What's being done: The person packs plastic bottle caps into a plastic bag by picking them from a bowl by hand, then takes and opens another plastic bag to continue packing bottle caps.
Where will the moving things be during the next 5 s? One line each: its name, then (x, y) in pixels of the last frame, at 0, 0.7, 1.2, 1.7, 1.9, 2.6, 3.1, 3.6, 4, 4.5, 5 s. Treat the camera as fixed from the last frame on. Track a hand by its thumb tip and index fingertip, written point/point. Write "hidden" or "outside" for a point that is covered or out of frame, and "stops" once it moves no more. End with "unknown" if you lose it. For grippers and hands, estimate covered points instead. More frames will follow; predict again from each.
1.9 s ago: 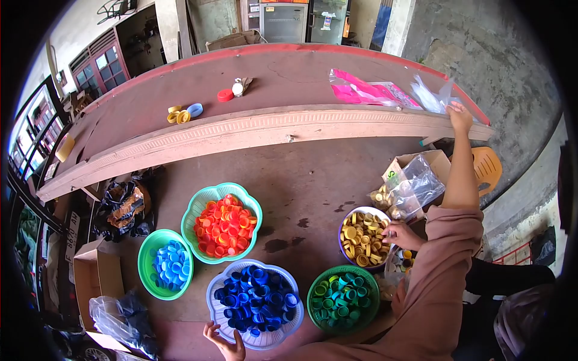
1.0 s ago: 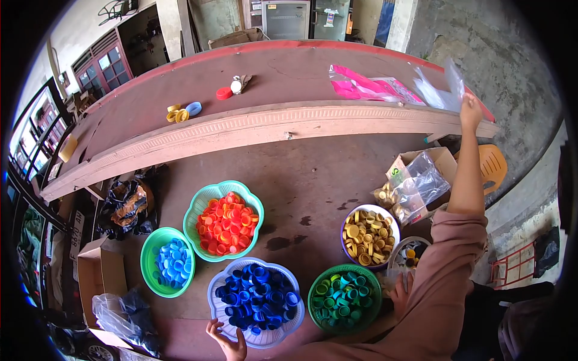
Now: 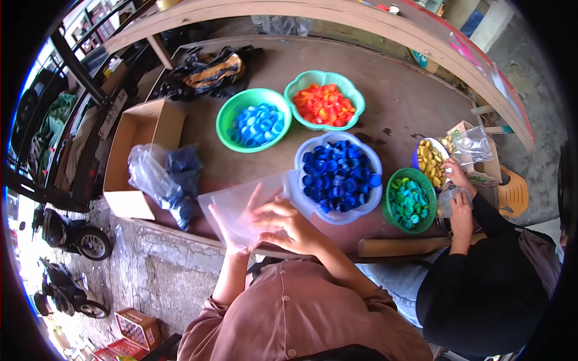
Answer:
clear plastic bag: (248, 208) (249, 197) (288, 205) (267, 186) (265, 194) (280, 195) (280, 205) (267, 206) (279, 198) (275, 192) (268, 180)
clear plastic bag: (244, 209) (228, 210) (178, 133) (211, 156) stops
left hand: (209, 202)/(265, 183) (215, 214)/(220, 198) (162, 156)/(157, 140) (243, 189)/(250, 190) (257, 202)/(262, 202) (266, 210)/(268, 209) (263, 207)/(273, 206) (242, 195)/(262, 193) (265, 207)/(263, 194) (257, 205)/(253, 196) (275, 213)/(268, 202)
right hand: (259, 240)/(256, 224) (264, 207)/(262, 201) (330, 209)/(319, 204) (276, 210)/(281, 211) (268, 219)/(275, 218) (293, 199)/(288, 200) (289, 194)/(285, 200) (288, 190)/(271, 192) (287, 188)/(273, 189) (271, 214)/(268, 208) (273, 203)/(282, 182)

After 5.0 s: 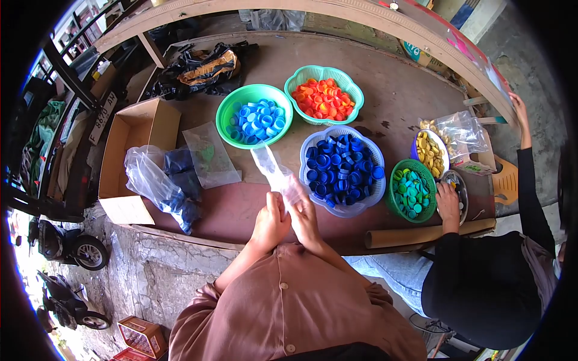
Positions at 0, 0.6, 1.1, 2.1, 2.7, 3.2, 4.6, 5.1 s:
clear plastic bag: (277, 176) (273, 185) (289, 189) (289, 221) (283, 219) (286, 220) (283, 213) (285, 215)
left hand: (285, 210)/(277, 199) (293, 216)/(289, 206) (298, 232)/(286, 215) (291, 239)/(296, 209) (283, 235)/(277, 199) (287, 236)/(279, 197) (283, 230)/(274, 196) (284, 232)/(276, 198)
right hand: (284, 199)/(291, 177) (293, 197)/(286, 193) (285, 195)/(287, 178) (294, 235)/(290, 227) (351, 179)/(356, 174) (359, 185)/(357, 180) (366, 170)/(368, 167) (377, 176)/(373, 175)

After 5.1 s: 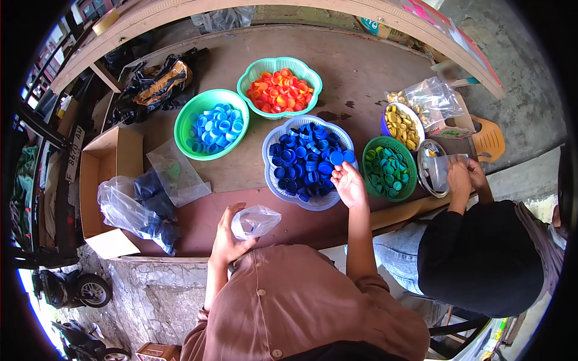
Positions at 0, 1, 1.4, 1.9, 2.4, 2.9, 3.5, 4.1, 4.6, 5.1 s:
blue bottle cap: hidden hidden (339, 178) (324, 175) (323, 167) hidden hidden hidden hidden hidden
blue bottle cap: hidden hidden hidden hidden (332, 160) (322, 164) (246, 226) hidden hidden hidden
blue bottle cap: hidden hidden hidden hidden hidden hidden hidden (335, 190) (294, 202) hidden
right hand: (345, 162)/(341, 162) (278, 206)/(277, 202) (335, 179)/(340, 174) (339, 178)/(330, 174) (327, 158)/(333, 155) (332, 165)/(325, 167) (302, 187)/(302, 183) (330, 188)/(331, 183) (297, 212)/(303, 203) (306, 192)/(307, 187)

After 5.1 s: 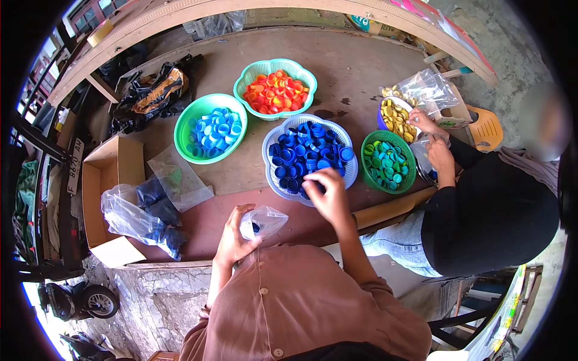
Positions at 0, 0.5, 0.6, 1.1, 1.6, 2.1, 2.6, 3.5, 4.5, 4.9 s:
blue bottle cap: hidden hidden hidden (328, 180) (273, 212) hidden hidden hidden hidden hidden
right hand: (307, 188)/(308, 183) (331, 185)/(333, 179) (330, 185)/(333, 178) (327, 190)/(330, 175) (276, 223)/(279, 209) (308, 177)/(311, 170) (326, 175)/(321, 171) (306, 179)/(307, 173) (263, 225)/(263, 221) (321, 167)/(321, 160)

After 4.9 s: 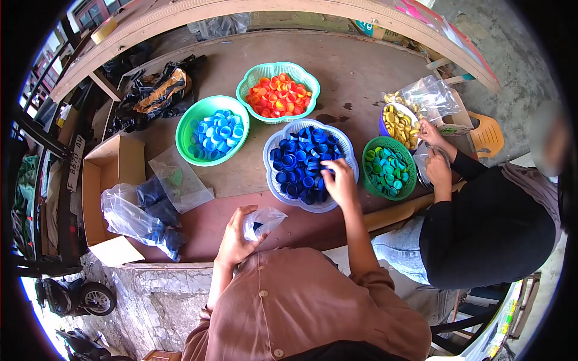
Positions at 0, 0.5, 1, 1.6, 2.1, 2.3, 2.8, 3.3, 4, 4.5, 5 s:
blue bottle cap: hidden hidden hidden hidden hidden hidden hidden hidden (313, 190) (258, 234) hidden
right hand: (322, 173)/(322, 165) (331, 168)/(328, 171) (259, 235)/(263, 229) (325, 197)/(329, 195) (332, 187)/(326, 186) (335, 190)/(326, 187) (275, 224)/(275, 220) (318, 197)/(322, 197) (320, 193)/(314, 191) (268, 232)/(268, 228) (331, 193)/(330, 190)

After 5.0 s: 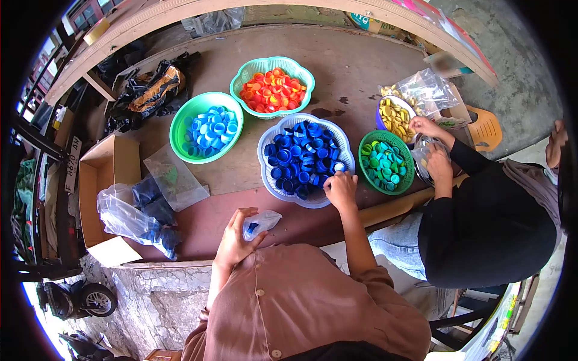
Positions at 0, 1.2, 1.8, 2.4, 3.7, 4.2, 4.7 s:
clear plastic bag: (260, 223) (256, 225) (255, 224) (254, 224) (227, 220) (230, 221) (238, 231)
blue bottle cap: hidden (188, 170) (188, 170) (188, 170) (188, 166) (185, 171) (260, 168)
blue bottle cap: hidden (325, 172) (279, 202) (248, 225) hidden hidden hidden
blue bottle cap: hidden hidden hidden hidden (299, 181) (266, 206) (242, 224)
right hand: (327, 188)/(327, 185) (329, 172)/(327, 175) (289, 206)/(289, 203) (286, 199)/(286, 197) (307, 183)/(296, 178) (211, 197)/(215, 195) (247, 226)/(250, 224)

